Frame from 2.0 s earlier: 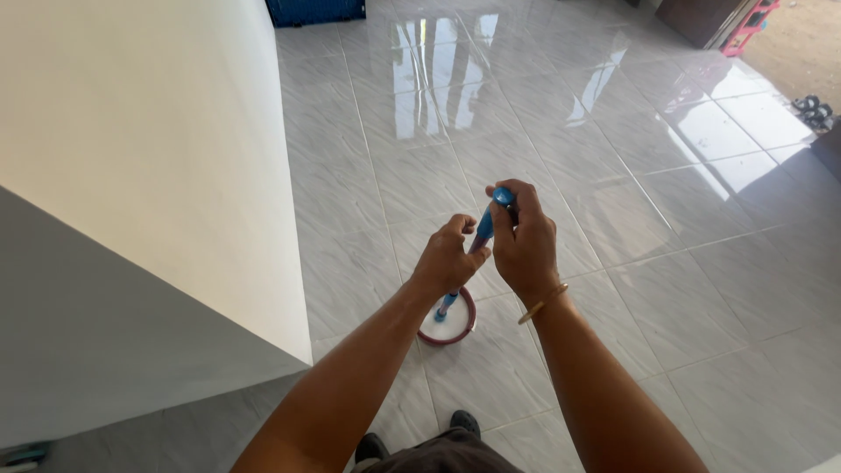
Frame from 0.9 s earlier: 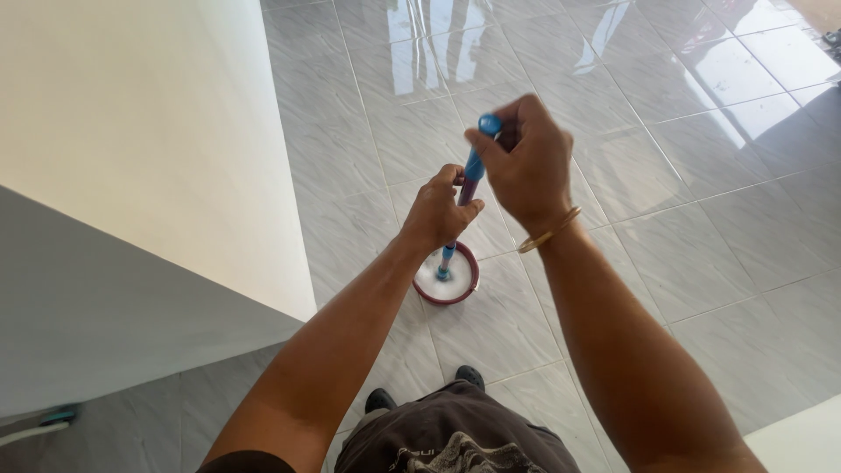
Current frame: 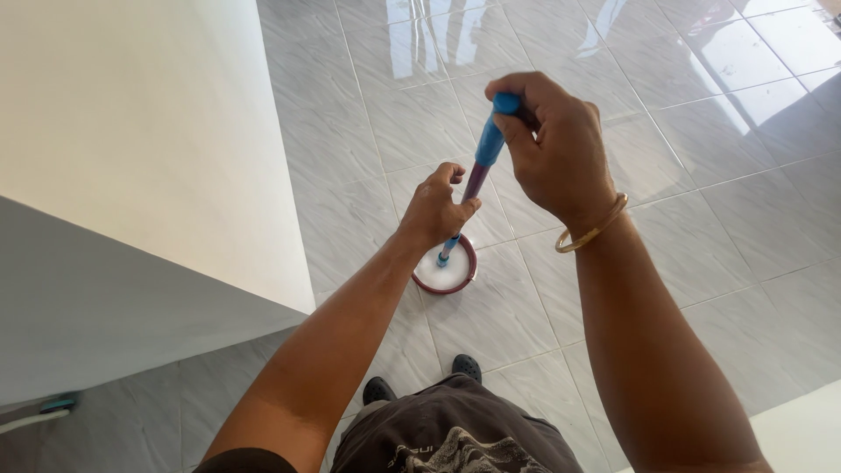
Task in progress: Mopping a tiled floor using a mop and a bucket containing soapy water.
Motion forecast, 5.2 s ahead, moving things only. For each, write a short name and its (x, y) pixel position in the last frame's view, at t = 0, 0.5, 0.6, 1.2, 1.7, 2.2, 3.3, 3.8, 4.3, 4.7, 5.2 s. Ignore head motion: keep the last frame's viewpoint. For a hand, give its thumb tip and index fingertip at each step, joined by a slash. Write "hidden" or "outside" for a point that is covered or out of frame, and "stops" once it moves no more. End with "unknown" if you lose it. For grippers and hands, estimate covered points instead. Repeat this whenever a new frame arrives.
purple and blue twist mop: (470, 192) (471, 191) (471, 189) (462, 253) (487, 276) (492, 297) (488, 269) (492, 289) (495, 282) (496, 284) (494, 277)
left hand: (477, 203)/(459, 172) (481, 204)/(462, 171) (480, 202)/(461, 172) (473, 265)/(469, 253) (503, 323)/(497, 318) (460, 280)/(458, 272) (452, 261)/(450, 279) (449, 265)/(455, 274) (462, 267)/(466, 276) (479, 273)/(485, 281) (484, 269)/(490, 276)
right hand: (501, 113)/(497, 96) (488, 114)/(503, 98) (492, 120)/(492, 98) (486, 156)/(493, 188) (483, 298)/(496, 279) (484, 300)/(502, 284) (524, 265)/(524, 271) (566, 322)/(569, 317) (525, 286)/(526, 270) (495, 274)/(508, 267) (483, 272)/(505, 261)

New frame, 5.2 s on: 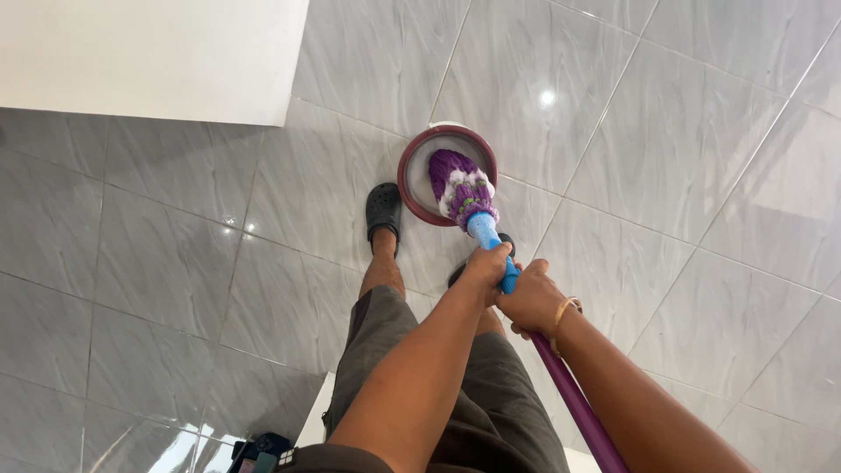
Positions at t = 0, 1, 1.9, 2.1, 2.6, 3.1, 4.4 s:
left hand: (508, 242)/(511, 253) (500, 248)/(500, 255) (512, 246)/(500, 254) (512, 249)/(501, 254) (507, 247)/(488, 248) (505, 247)/(501, 250) (500, 253)/(499, 257)
right hand: (494, 293)/(535, 286) (483, 318)/(518, 325) (497, 300)/(523, 289) (501, 295)/(519, 307) (502, 285)/(518, 299) (500, 285)/(497, 308) (499, 283)/(490, 301)

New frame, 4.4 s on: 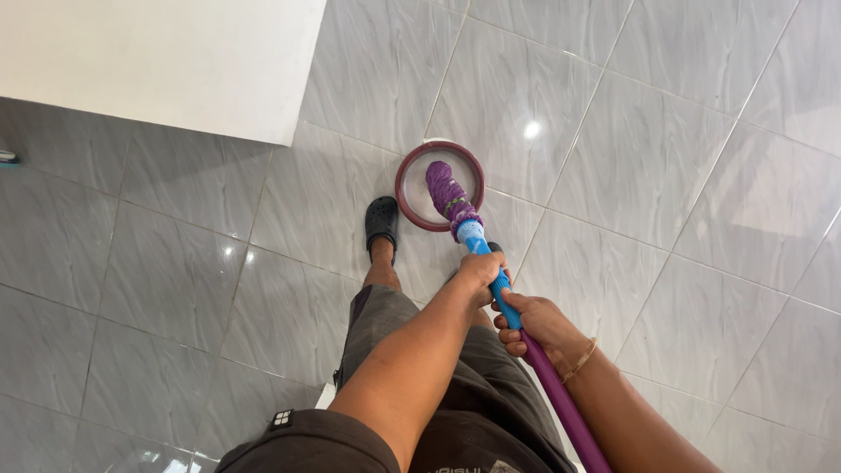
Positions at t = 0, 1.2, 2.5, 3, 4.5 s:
left hand: (503, 262)/(503, 266) (502, 266)/(496, 268) (491, 261)/(485, 263) (496, 256)/(492, 257) (494, 245)/(492, 250)
right hand: (506, 287)/(497, 306) (495, 314)/(514, 311) (508, 328)/(518, 327) (499, 321)/(507, 315) (495, 298)/(515, 317)

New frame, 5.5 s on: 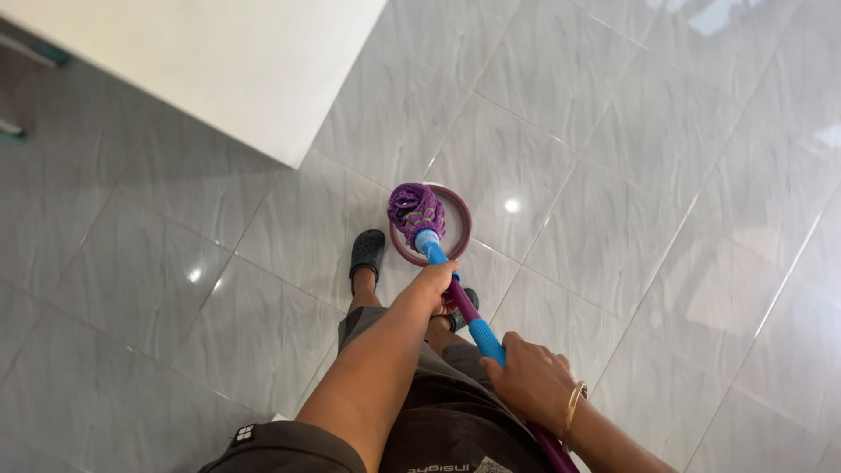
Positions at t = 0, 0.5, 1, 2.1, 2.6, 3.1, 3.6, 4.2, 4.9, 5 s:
purple and blue twist mop: (469, 313) (413, 339) (282, 332) (177, 289) (97, 245) (185, 430) outside outside outside outside
left hand: (456, 262)/(455, 276) (390, 285)/(403, 290) (303, 329)/(322, 315) (256, 323)/(214, 289) (206, 323)/(202, 296) (313, 394)/(252, 371) (341, 464)/(347, 468) outside outside/(277, 471) outside/(289, 469)
right hand: (484, 358)/(510, 364) (459, 446)/(482, 426) (308, 346)/(342, 343) (233, 330)/(213, 295) (149, 262)/(161, 245) outside outside outside outside outside

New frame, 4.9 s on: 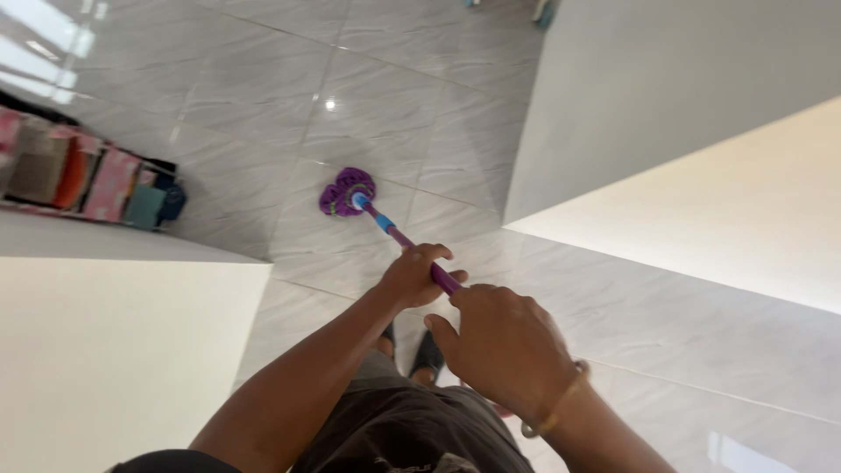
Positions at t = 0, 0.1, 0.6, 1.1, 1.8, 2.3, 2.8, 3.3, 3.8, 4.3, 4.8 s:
purple and blue twist mop: (405, 243) (439, 249) (489, 259) (414, 253) (542, 303) (421, 222) (223, 179) (181, 181) (311, 182) (257, 208) (176, 226)
left hand: (465, 280)/(445, 259) (497, 285)/(476, 271) (521, 289)/(507, 292) (444, 273)/(433, 277) (558, 326)/(537, 328) (461, 258)/(451, 258) (298, 199)/(292, 207) (257, 193)/(254, 203) (394, 167)/(388, 190) (326, 217)/(318, 226) (260, 227)/(245, 242)
right hand: (428, 323)/(453, 304) (457, 326)/(488, 335) (528, 350)/(538, 333) (462, 367)/(474, 352) (556, 419)/(577, 379) (422, 306)/(427, 286) (232, 228)/(245, 208) (212, 207)/(222, 194) (366, 152)/(379, 149) (308, 241)/(303, 223) (182, 261)/(191, 257)

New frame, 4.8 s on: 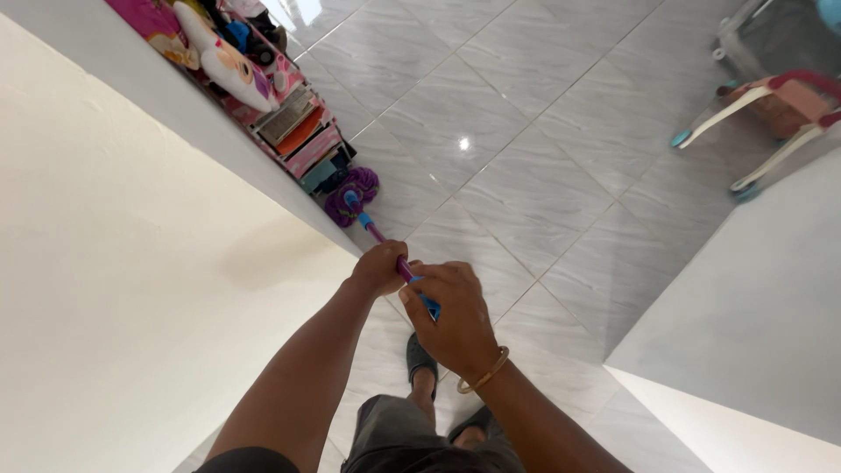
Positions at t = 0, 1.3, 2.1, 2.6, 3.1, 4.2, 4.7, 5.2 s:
purple and blue twist mop: (380, 238) outside (482, 322) (501, 241) (594, 325) (528, 302) (617, 395) (699, 459)
left hand: (422, 261)/(401, 265) outside (510, 340)/(487, 348) (510, 278)/(493, 272) (611, 366)/(585, 356) (531, 345)/(531, 294) (614, 419)/(607, 389) outside/(666, 450)
right hand: (405, 297)/(408, 293) outside (541, 429)/(583, 460) (517, 325)/(539, 352) (654, 413)/(667, 452) (556, 398)/(577, 421) outside outside

